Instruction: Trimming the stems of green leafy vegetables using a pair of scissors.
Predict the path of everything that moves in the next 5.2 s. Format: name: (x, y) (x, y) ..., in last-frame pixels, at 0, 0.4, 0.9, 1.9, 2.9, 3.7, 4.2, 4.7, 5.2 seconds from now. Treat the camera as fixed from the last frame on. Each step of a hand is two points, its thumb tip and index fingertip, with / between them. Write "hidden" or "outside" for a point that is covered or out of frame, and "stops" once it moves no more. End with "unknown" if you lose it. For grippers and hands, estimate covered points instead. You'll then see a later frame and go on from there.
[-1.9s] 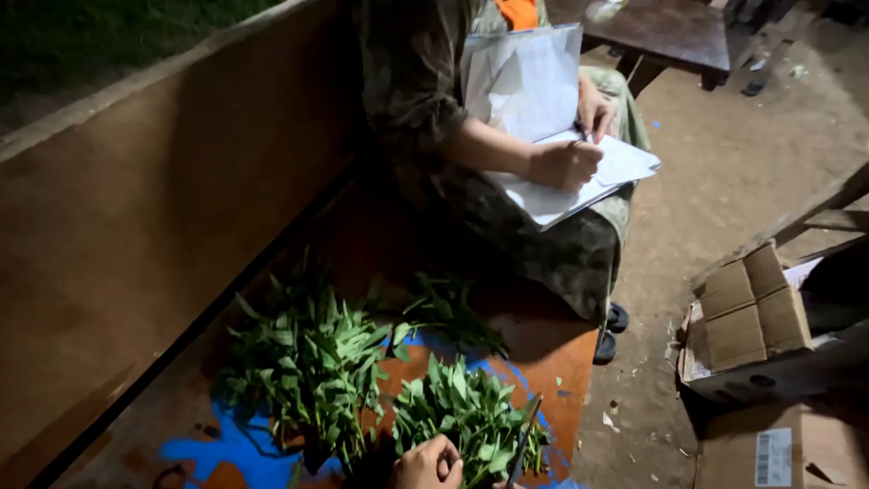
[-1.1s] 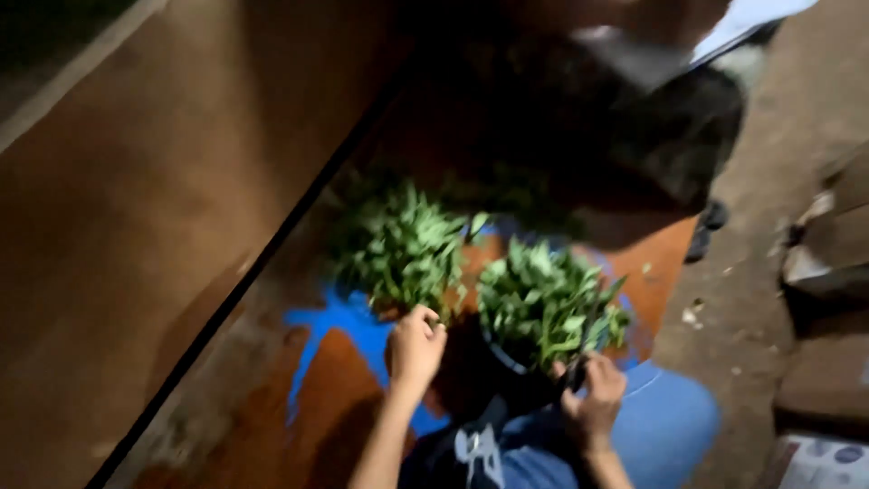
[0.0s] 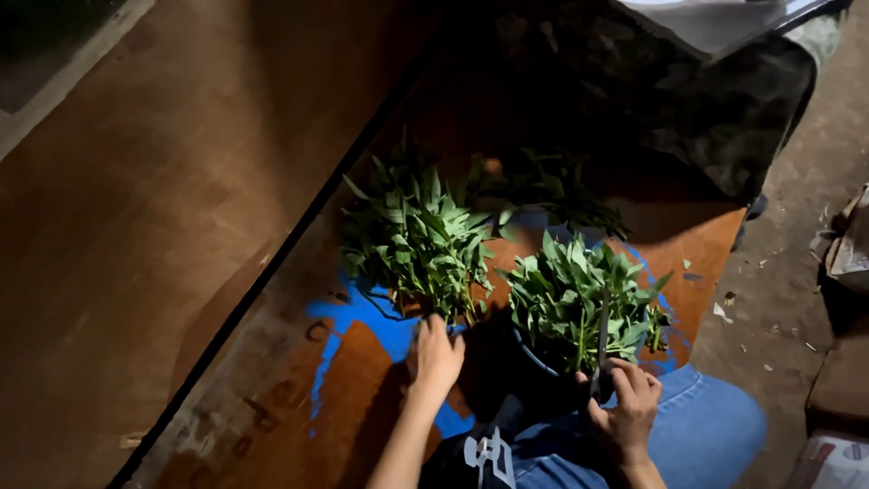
black-handled scissors: (600, 356) (602, 354) (597, 359) (654, 286) (643, 415) (628, 433) (613, 423) (625, 459) (638, 409)
leafy green sprig: hidden (447, 282) (456, 295) (603, 312) (598, 305) (601, 304) (582, 310) (557, 280) hidden
left hand: (457, 343)/(439, 323) (453, 324)/(446, 320) (463, 321)/(464, 313) (567, 315)/(580, 320) (572, 320)/(576, 307) (579, 330)/(582, 315) (562, 340)/(564, 329) (577, 304)/(568, 304) (488, 291)/(483, 293)
right hand: (581, 377)/(604, 368) (582, 377)/(603, 368) (576, 376)/(599, 369) (611, 324)/(609, 313) (625, 445)/(639, 440) (621, 476)/(651, 477) (614, 455)/(620, 462) outside (637, 448)/(632, 436)

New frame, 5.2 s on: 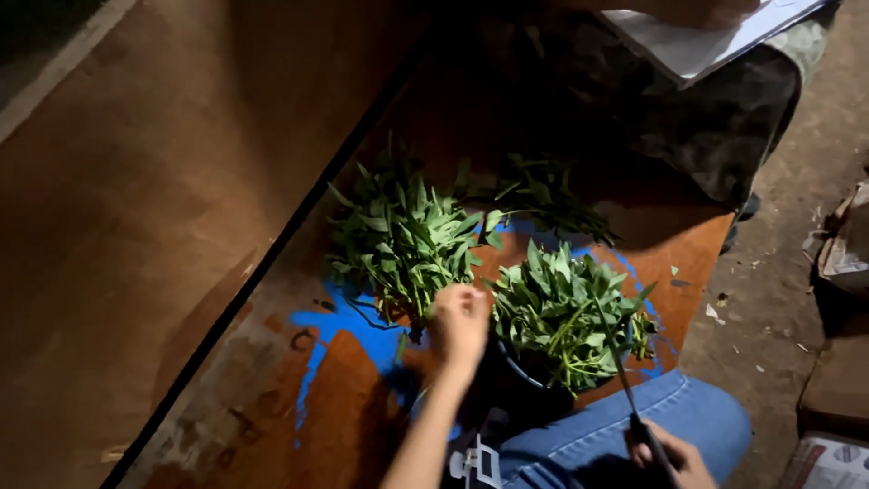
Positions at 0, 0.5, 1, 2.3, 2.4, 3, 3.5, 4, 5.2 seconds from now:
black-handled scissors: (633, 410) (594, 421) (589, 415) (662, 459) (662, 457) (665, 446) (652, 440) (649, 440) (640, 474)
leafy green sprig: hidden (423, 270) (412, 262) (606, 325) (612, 329) (627, 330) (604, 325) (597, 333) (578, 307)
left hand: (481, 295)/(477, 297) (444, 299)/(437, 304) (423, 296)/(417, 296) (586, 348)/(585, 339) (588, 351)/(587, 343) (586, 358)/(580, 351) (587, 353)/(583, 342) (589, 357)/(584, 357) (571, 307)/(575, 290)
right hand: (632, 449)/(628, 437) (589, 457)/(594, 443) (588, 454)/(593, 440) outside outside outside/(667, 482) outside/(672, 471) outside/(665, 473) outside

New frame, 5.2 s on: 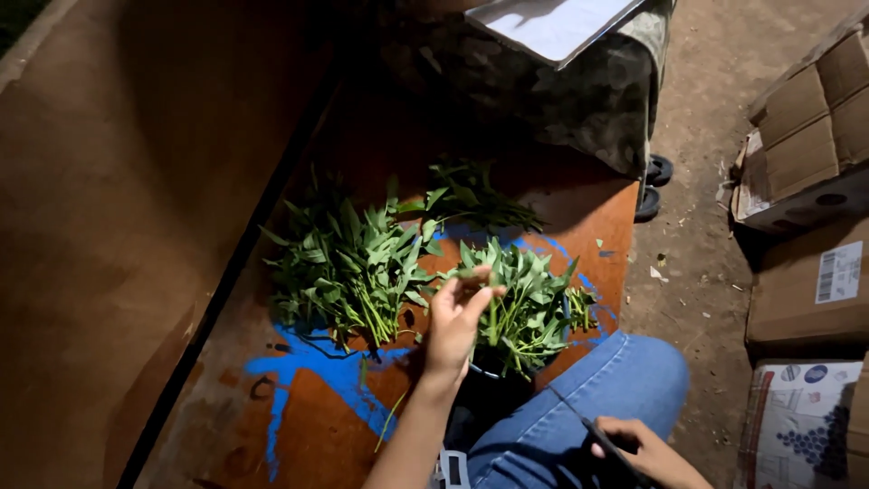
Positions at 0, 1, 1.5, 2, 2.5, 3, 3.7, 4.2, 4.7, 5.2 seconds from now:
black-handled scissors: (591, 427) (574, 337) (562, 352) (528, 321) (546, 320) (545, 323) (544, 323) (553, 333) (552, 332) (547, 337)
leafy green sprig: hidden hidden hidden hidden hidden hidden hidden (357, 274) (350, 292) (360, 307)
left hand: (487, 290)/(488, 272) (516, 299)/(504, 308) (488, 289)/(480, 291) (500, 331)/(490, 328) (508, 344)/(492, 348) (493, 351)/(483, 359) (497, 329)/(481, 323) (365, 296)/(351, 294) (357, 309)/(353, 313) (362, 339)/(356, 344)
right hand: (591, 450)/(604, 451) (554, 363)/(560, 367) (544, 374)/(553, 380) (532, 362)/(542, 349) (528, 347)/(539, 352) (530, 345)/(539, 347) (528, 350)/(538, 352) (533, 359)/(539, 355) stops

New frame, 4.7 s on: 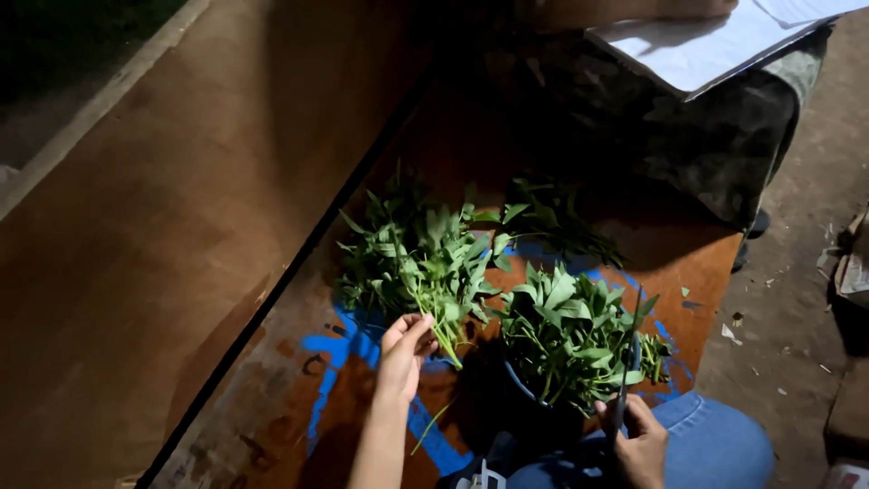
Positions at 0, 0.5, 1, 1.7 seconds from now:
leafy green sprig: (425, 302) (427, 318) (518, 281) (557, 301)
left hand: (429, 319)/(425, 322) (425, 349)/(417, 352) (498, 325)/(509, 310) (537, 334)/(545, 322)

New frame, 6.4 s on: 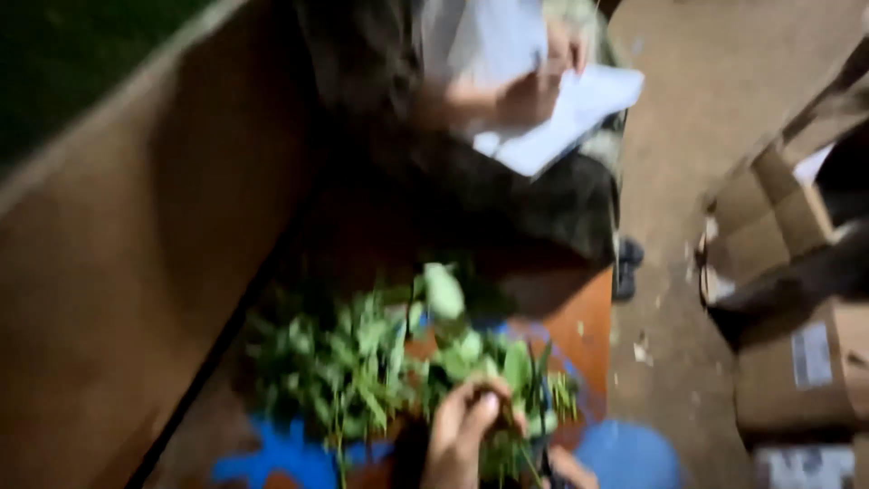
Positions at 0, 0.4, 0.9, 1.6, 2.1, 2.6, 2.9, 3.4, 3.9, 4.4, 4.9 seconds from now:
black-handled scissors: (546, 448) (585, 487) (568, 488) outside outside outside (559, 473) (539, 477) (540, 471) (535, 474) (542, 476)
leafy green sprig: (464, 346) (499, 353) (506, 374) (483, 408) (476, 354) hidden hidden hidden hidden hidden hidden
leafy green sprig: hidden hidden hidden hidden hidden hidden hidden (343, 376) (335, 364) (465, 369) (494, 385)
left hand: (492, 399)/(500, 394) (489, 399)/(494, 384) (490, 410)/(495, 400) (469, 435)/(476, 428) (484, 375)/(475, 369) (455, 389)/(455, 380) (465, 412)/(454, 400) (363, 408)/(353, 409) (351, 415)/(348, 388) (445, 421)/(449, 399) (475, 429)/(481, 416)
right hand: outside/(542, 484) outside outside outside outside outside outside outside outside outside outside

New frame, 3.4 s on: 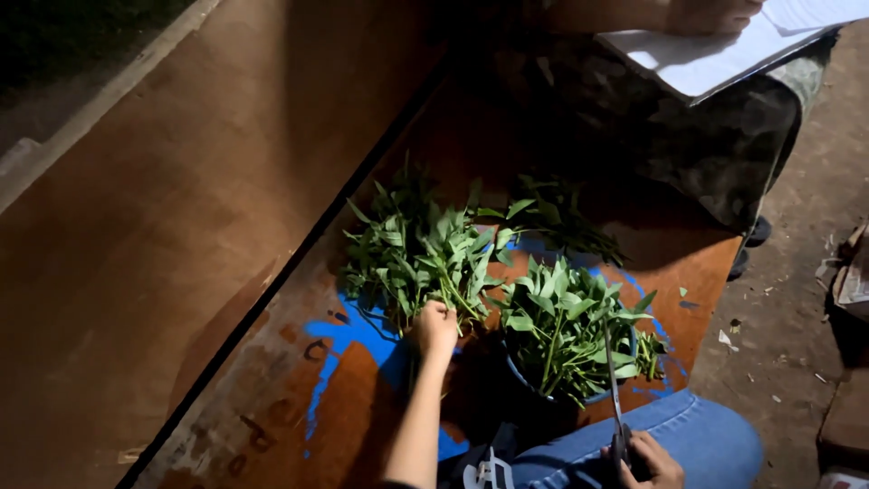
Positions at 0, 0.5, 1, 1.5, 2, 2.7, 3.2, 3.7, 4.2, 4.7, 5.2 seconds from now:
black-handled scissors: (618, 421) (621, 416) (630, 416) (634, 421) (632, 425) (663, 466) (667, 451) (640, 419) (650, 422) (637, 425) (638, 437)
leafy green sprig: (441, 276) (452, 259) (581, 297) (607, 322) (584, 342) (594, 310) hidden hidden hidden hidden hidden
leafy green sprig: hidden hidden hidden hidden hidden hidden (459, 278) (459, 278) (453, 277) (460, 282) (568, 303)
left hand: (455, 309)/(445, 308) (460, 309)/(459, 285) (547, 341)/(555, 322) (575, 357)/(584, 347) (570, 366)/(573, 362) (608, 330)/(609, 321) (587, 324)/(587, 311) (569, 344)/(570, 325) (471, 301)/(464, 311) (476, 305)/(480, 304) (557, 334)/(558, 324)
right hand: (613, 452)/(617, 444) (615, 446)/(623, 439) (628, 474)/(651, 453) (640, 479)/(671, 471) (644, 468)/(646, 465) outside (672, 485)/(659, 467) (635, 442)/(626, 438) (640, 444)/(635, 435) (630, 450)/(631, 448) outside/(652, 462)

